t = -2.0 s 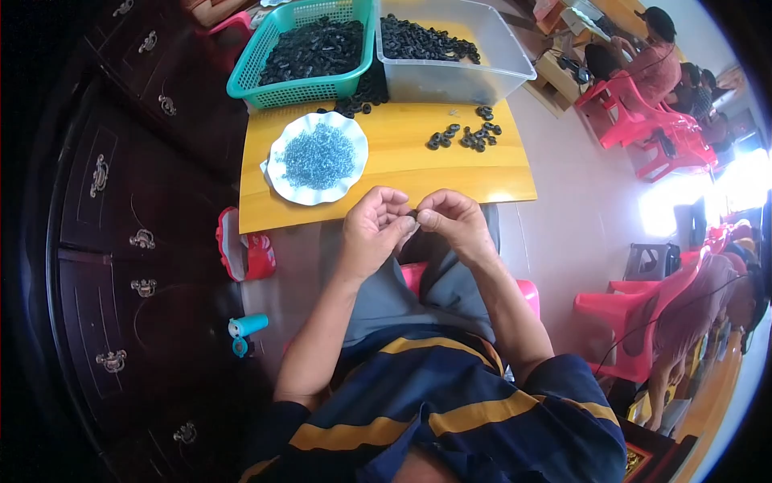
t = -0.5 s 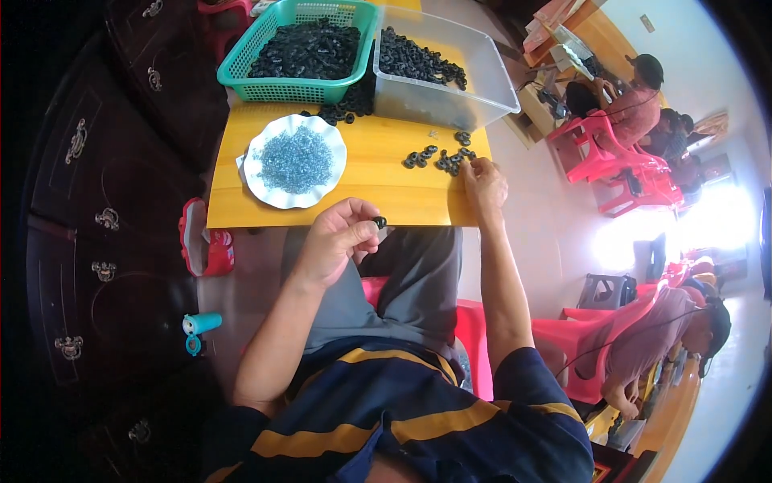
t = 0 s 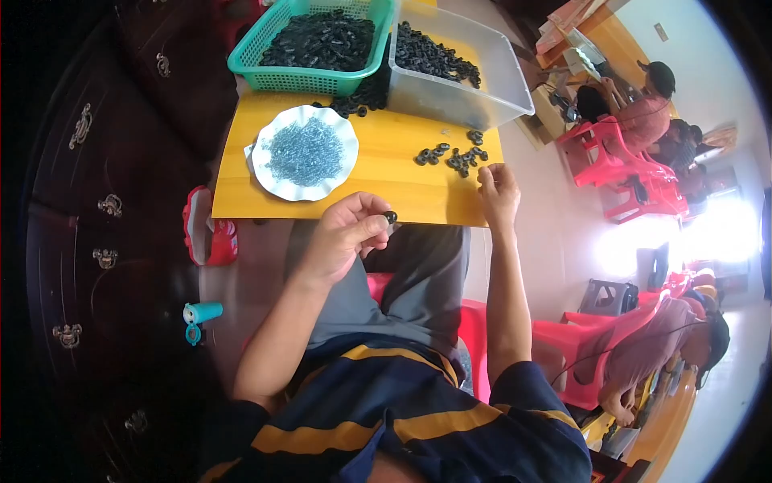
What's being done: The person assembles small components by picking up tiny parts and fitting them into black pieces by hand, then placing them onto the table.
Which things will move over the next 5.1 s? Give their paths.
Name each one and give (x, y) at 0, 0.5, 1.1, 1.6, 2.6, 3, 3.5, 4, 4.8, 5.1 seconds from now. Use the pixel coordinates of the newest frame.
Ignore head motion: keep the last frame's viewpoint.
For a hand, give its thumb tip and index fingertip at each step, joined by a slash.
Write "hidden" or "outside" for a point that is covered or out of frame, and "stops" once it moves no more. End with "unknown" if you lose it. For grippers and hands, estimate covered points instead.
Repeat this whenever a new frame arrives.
black oval plastic piece: (390, 217) (390, 215) (395, 217) (395, 220) hidden hidden hidden (401, 237) stops
black oval plastic piece: hidden (416, 208) (401, 217) (399, 220) hidden hidden hidden (403, 236) stops
left hand: (382, 221)/(384, 210) (386, 218)/(385, 204) (390, 223)/(389, 213) (392, 226)/(388, 220) (400, 242)/(405, 216) (398, 239)/(404, 209) (398, 242)/(412, 214) (397, 242)/(414, 213) (398, 250)/(405, 224) (399, 250)/(404, 220)
right hand: (481, 170)/(484, 173) (426, 200)/(417, 203) (409, 211)/(404, 215) (405, 214)/(402, 223) (416, 224)/(386, 230) (410, 230)/(387, 237) (411, 237)/(386, 234) (413, 234)/(390, 225) (415, 227)/(390, 230) (408, 227)/(388, 231)

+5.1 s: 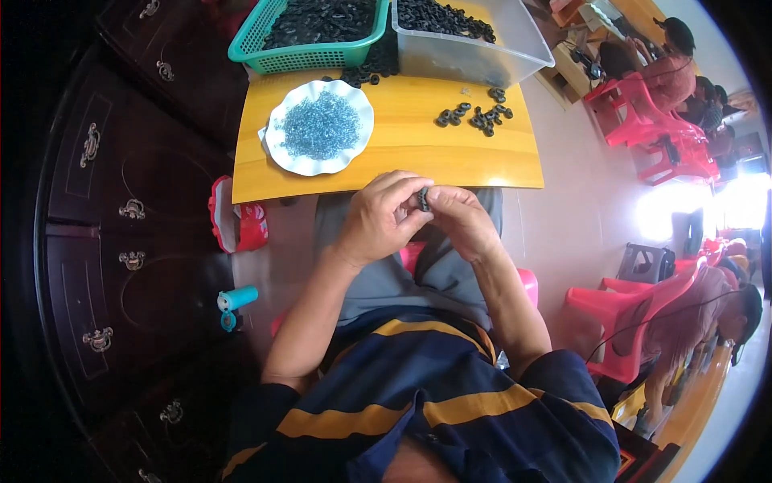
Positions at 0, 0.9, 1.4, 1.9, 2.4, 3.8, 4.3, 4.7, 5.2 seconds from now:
black oval plastic piece: (423, 199) (419, 195) (417, 186) (374, 51) hidden hidden hidden hidden hidden
black oval plastic piece: (426, 199) (421, 195) (397, 116) (375, 51) hidden hidden hidden hidden hidden
black oval plastic piece: hidden hidden hidden hidden hidden (488, 131) (480, 143) (472, 154) (463, 167)
left hand: (426, 216)/(428, 184) (424, 210)/(423, 184) (426, 200)/(423, 167) (401, 179)/(397, 178) (420, 201)/(415, 200) (420, 196)/(423, 186) (417, 196)/(416, 193) (414, 193)/(412, 191) (413, 194)/(410, 191)
right hand: (433, 191)/(414, 197) (439, 189)/(415, 198) (425, 182)/(408, 190) (375, 57)/(369, 58) (466, 88)/(465, 87) (431, 188)/(435, 178) (485, 136)/(486, 131) (491, 142)/(494, 136) (471, 164)/(465, 159)

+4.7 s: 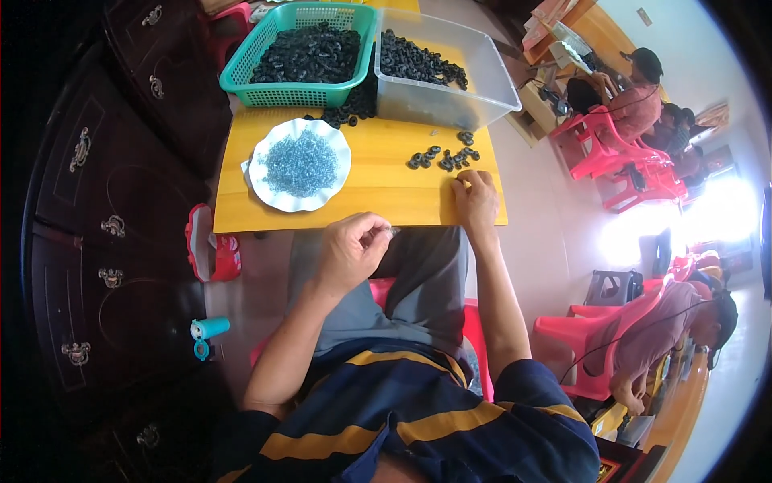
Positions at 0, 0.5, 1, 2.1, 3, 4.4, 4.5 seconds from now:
black oval plastic piece: (441, 196) (432, 207) (401, 231) (393, 233) (386, 226) (381, 219) (381, 220)
left hand: (386, 232)/(385, 230) (386, 233)/(383, 230) (388, 232)/(387, 228) (384, 230)/(385, 225) (383, 228)/(386, 219) stops
right hand: (458, 183)/(461, 177) (439, 204)/(433, 200) (409, 233)/(404, 220) (403, 231)/(397, 228) (409, 217)/(401, 217) (420, 199)/(417, 198) (415, 203)/(414, 201)

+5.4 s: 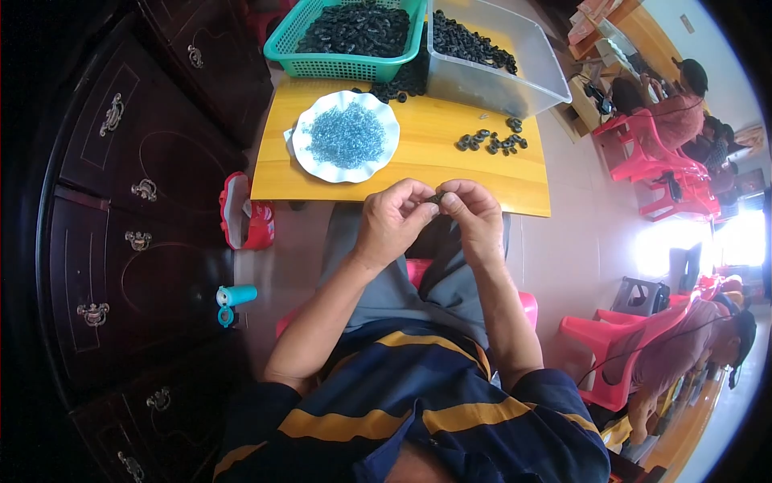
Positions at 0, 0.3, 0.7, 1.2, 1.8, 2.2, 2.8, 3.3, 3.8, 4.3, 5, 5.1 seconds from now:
black oval plastic piece: (439, 197) (438, 201) (441, 204) (439, 207) (439, 211) (442, 206) (444, 211) (440, 213) hidden hidden hidden hidden
left hand: (431, 207)/(431, 197) (430, 208)/(430, 197) (435, 213)/(432, 204) (433, 214)/(431, 207) (433, 218)/(432, 212) (430, 211)/(431, 204) (430, 216)/(432, 209) (431, 216)/(436, 210) (435, 222)/(440, 219) (433, 216)/(439, 209) (432, 206)/(440, 199) (432, 205)/(439, 199)
right hand: (446, 197)/(446, 186) (446, 200)/(446, 194) (446, 203)/(448, 198) (445, 207)/(446, 204) (442, 217)/(445, 215) (453, 200)/(448, 202) (456, 197)/(426, 211) (454, 204)/(433, 217) (449, 208)/(431, 226) (449, 200)/(428, 217) (447, 196)/(429, 212) (449, 193)/(434, 215)

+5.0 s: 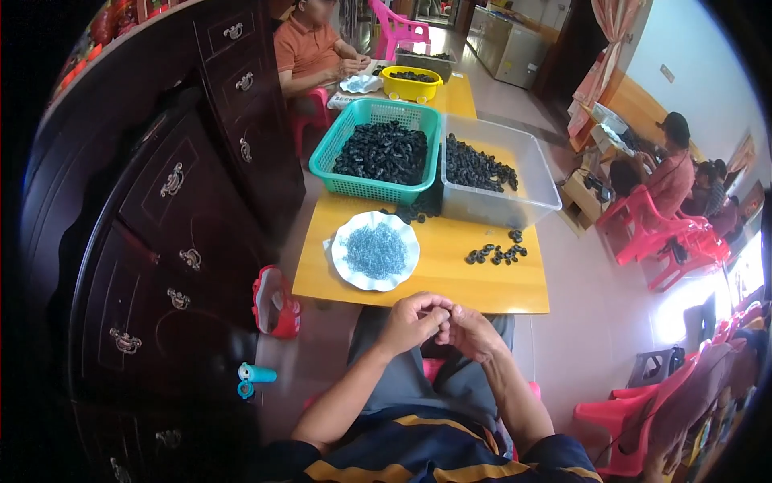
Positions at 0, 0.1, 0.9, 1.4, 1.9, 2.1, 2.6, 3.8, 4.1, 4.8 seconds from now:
black oval plastic piece: hidden hidden (442, 303) (417, 182) hidden hidden hidden hidden hidden hidden
black oval plastic piece: hidden hidden (443, 303) (418, 182) hidden hidden hidden hidden hidden hidden
left hand: (445, 312)/(451, 306) (445, 311)/(451, 306) (436, 301)/(443, 294) (422, 293)/(428, 288) (433, 301)/(439, 297) (435, 304)/(440, 300) (435, 305)/(439, 302) (434, 298)/(433, 285) (436, 304)/(434, 291) (433, 302)/(431, 300)
right hand: (457, 304)/(442, 317) (459, 302)/(446, 319) (450, 295)/(439, 309) (416, 195)/(413, 181) (463, 226)/(460, 218) (500, 245)/(498, 237) (495, 229)/(498, 226) (443, 284)/(441, 286) (442, 291)/(437, 297) (492, 260)/(493, 255)

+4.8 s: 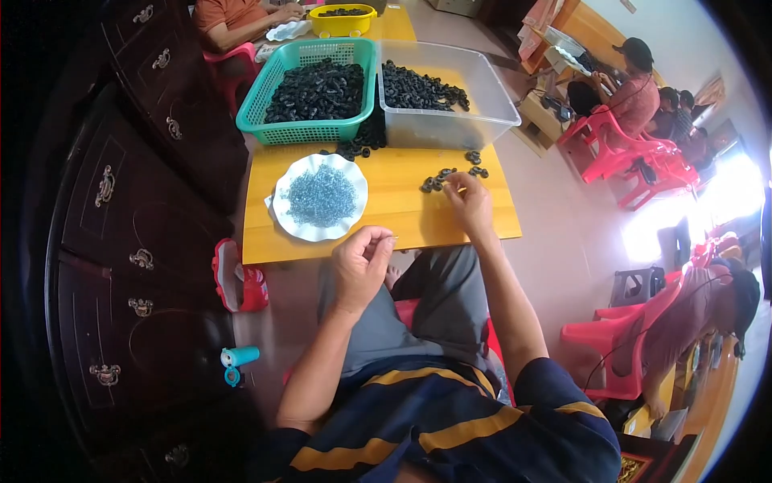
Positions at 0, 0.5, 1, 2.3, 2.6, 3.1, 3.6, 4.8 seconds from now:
black oval plastic piece: hidden hidden (404, 243) (404, 243) (402, 238) (386, 231) (383, 231) (392, 234)
right hand: (449, 185)/(450, 179) (457, 188)/(457, 185) (411, 238)/(403, 238) (411, 242)/(405, 238) (409, 241)/(404, 235) (448, 185)/(448, 181) (461, 165)/(464, 160) (458, 168)/(462, 165)

